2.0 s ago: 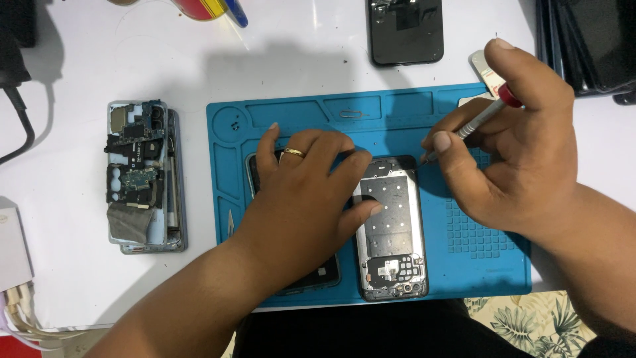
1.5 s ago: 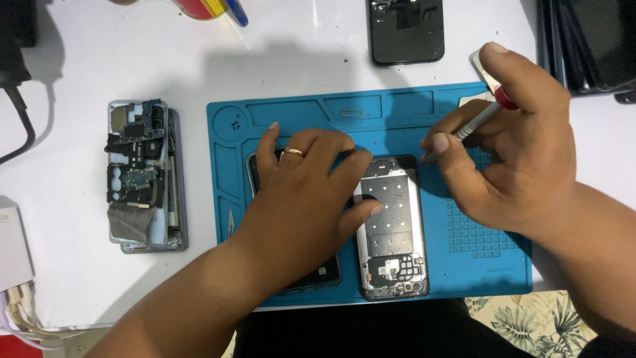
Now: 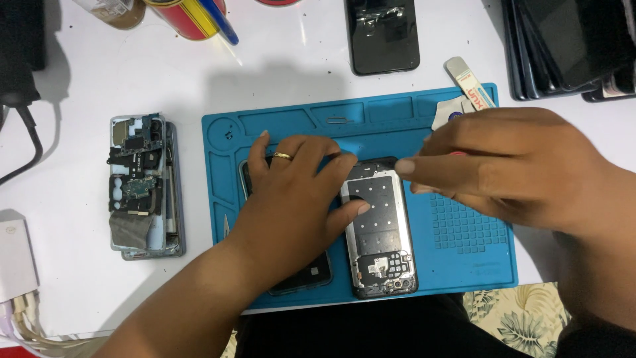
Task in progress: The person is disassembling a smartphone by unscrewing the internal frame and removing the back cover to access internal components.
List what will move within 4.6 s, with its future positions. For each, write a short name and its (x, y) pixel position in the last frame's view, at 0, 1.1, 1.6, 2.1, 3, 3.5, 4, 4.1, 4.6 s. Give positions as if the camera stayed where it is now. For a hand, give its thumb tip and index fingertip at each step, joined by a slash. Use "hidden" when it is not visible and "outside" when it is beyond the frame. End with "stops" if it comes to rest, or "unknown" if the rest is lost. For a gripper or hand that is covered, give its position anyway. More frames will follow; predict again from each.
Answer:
silver precision screwdriver with red cap: (447, 158) (409, 166) (416, 166) (412, 171) (405, 171) (399, 174) (434, 133) (424, 131) (410, 137)
left hand: (361, 211)/(350, 168) (360, 211)/(366, 164) (368, 213)/(358, 192) (367, 208)/(395, 167) (363, 211)/(336, 168) (356, 217)/(323, 173) (345, 248)/(326, 173) (351, 249)/(331, 176) (351, 252)/(332, 174)
right hand: (423, 183)/(404, 170) (426, 184)/(403, 150) (425, 187)/(399, 143) (422, 189)/(398, 154) (420, 187)/(397, 158) (413, 187)/(396, 163) (415, 154)/(451, 76) (407, 150)/(445, 81) (393, 151)/(417, 95)

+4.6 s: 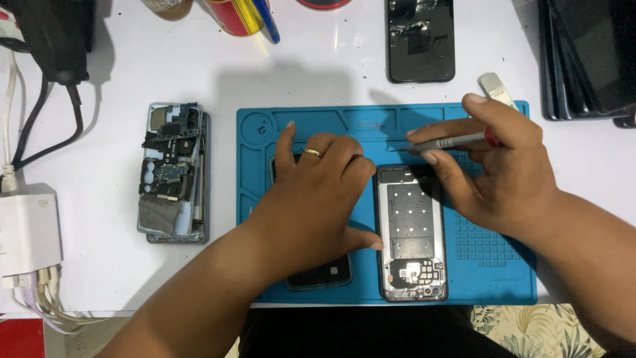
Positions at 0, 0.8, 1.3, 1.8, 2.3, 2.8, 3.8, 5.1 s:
silver precision screwdriver with red cap: (452, 142) (470, 157) (471, 159) (472, 162) (469, 165) (472, 165) (463, 145) (521, 160)
left hand: (374, 254)/(363, 174) (385, 180)/(386, 161) (386, 175)/(387, 177) (384, 176)/(388, 179) (384, 177)/(387, 178) (382, 181)/(385, 165) (378, 179)/(379, 174) (398, 173)/(397, 163)
right hand: (430, 156)/(468, 101) (450, 169)/(525, 114) (449, 170)/(526, 119) (448, 173)/(524, 119) (446, 177)/(521, 126) (450, 174)/(528, 124) (443, 157)/(512, 84) (492, 161)/(474, 154)

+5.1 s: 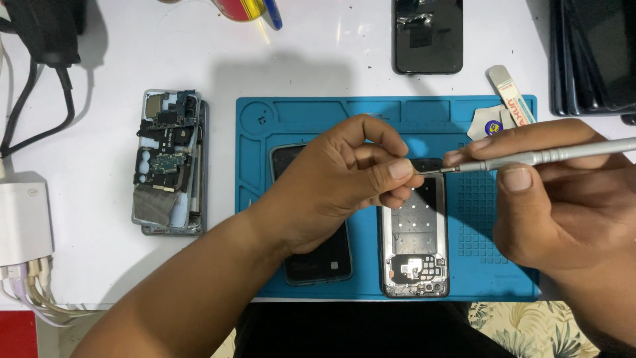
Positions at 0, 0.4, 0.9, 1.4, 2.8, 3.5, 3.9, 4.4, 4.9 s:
silver precision screwdriver with red cap: (535, 158) (536, 156) (534, 155) (528, 147) (476, 132) (476, 133) (474, 136) (462, 172) (454, 175)
left hand: (406, 170)/(403, 159) (408, 170)/(404, 159) (407, 166)/(406, 155) (385, 142)/(385, 144) (390, 215)/(401, 165) (392, 215)/(402, 165) (391, 215)/(401, 165) (391, 214)/(398, 166) (389, 214)/(393, 168)
right hand: (505, 158)/(485, 151) (500, 159)/(483, 151) (496, 159)/(477, 147) (501, 148)/(481, 137) (452, 143)/(508, 62) (450, 143)/(508, 62) (448, 149)/(506, 67) (435, 186)/(479, 131) (444, 188)/(465, 141)

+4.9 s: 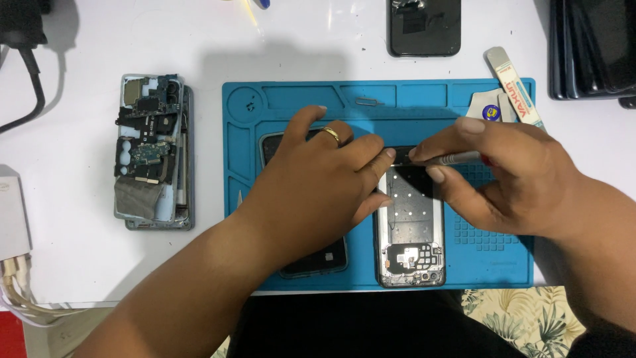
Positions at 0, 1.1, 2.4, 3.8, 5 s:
silver precision screwdriver with red cap: (449, 159) (445, 155) (408, 170) (439, 164) (437, 161)
left hand: (382, 201)/(386, 154) (382, 202)/(387, 155) (382, 202)/(385, 154) (381, 190)/(383, 153) (287, 207)/(297, 212)
right hand: (438, 173)/(462, 121) (438, 173)/(454, 118) (413, 193)/(426, 166) (434, 179)/(436, 135) (427, 179)/(441, 136)

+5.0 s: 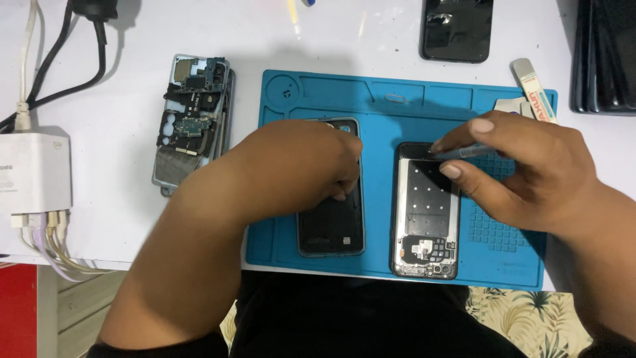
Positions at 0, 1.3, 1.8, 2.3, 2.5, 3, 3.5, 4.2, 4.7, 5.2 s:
silver precision screwdriver with red cap: (465, 152) (551, 89) (552, 92) (544, 95) (548, 93) (520, 80) (534, 64) (487, 71) (477, 72) (472, 75)
pink SIM tray: hidden hidden hidden hidden hidden hidden (326, 169) (327, 147) (334, 144) (345, 145)
left hand: (315, 189)/(323, 194) (323, 196)/(328, 200) (315, 192)/(333, 194) (321, 204)/(354, 199) (340, 186)/(338, 195) (400, 121)/(402, 126) (333, 69)/(334, 62) (318, 159)/(320, 124) (337, 180)/(336, 116) (353, 181)/(345, 123)
right hand: (452, 171)/(473, 126) (522, 96)/(635, 11) (523, 99)/outside (517, 98)/(626, 14) (520, 101)/outside (501, 77)/(595, 3) (528, 54)/outside (470, 69)/(486, 53) (460, 78)/outside (448, 86)/(513, 14)

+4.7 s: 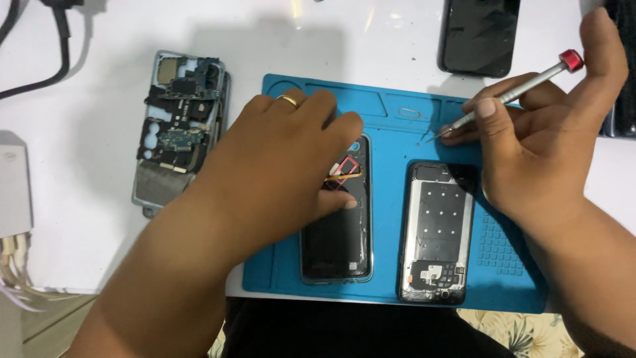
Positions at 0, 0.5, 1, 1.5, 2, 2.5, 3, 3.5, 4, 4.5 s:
silver precision screwdriver with red cap: (507, 97) (504, 102) (518, 107) (495, 134) (462, 178) (450, 173) (457, 170) (457, 165) (483, 178) (463, 170)
left hand: (344, 203)/(346, 135) (362, 204)/(356, 142) (367, 204)/(357, 137) (366, 201)/(356, 140) (365, 202)/(359, 139) (366, 201)/(359, 140) (368, 200)/(360, 138) stops
right hand: (485, 100)/(588, 26) (474, 110)/(561, 41) (487, 117)/(597, 43) (466, 143)/(563, 74) (446, 187)/(474, 177) (448, 186)/(465, 170) (440, 184)/(468, 167) (454, 177)/(472, 147) (439, 190)/(453, 185) (439, 185)/(475, 158)

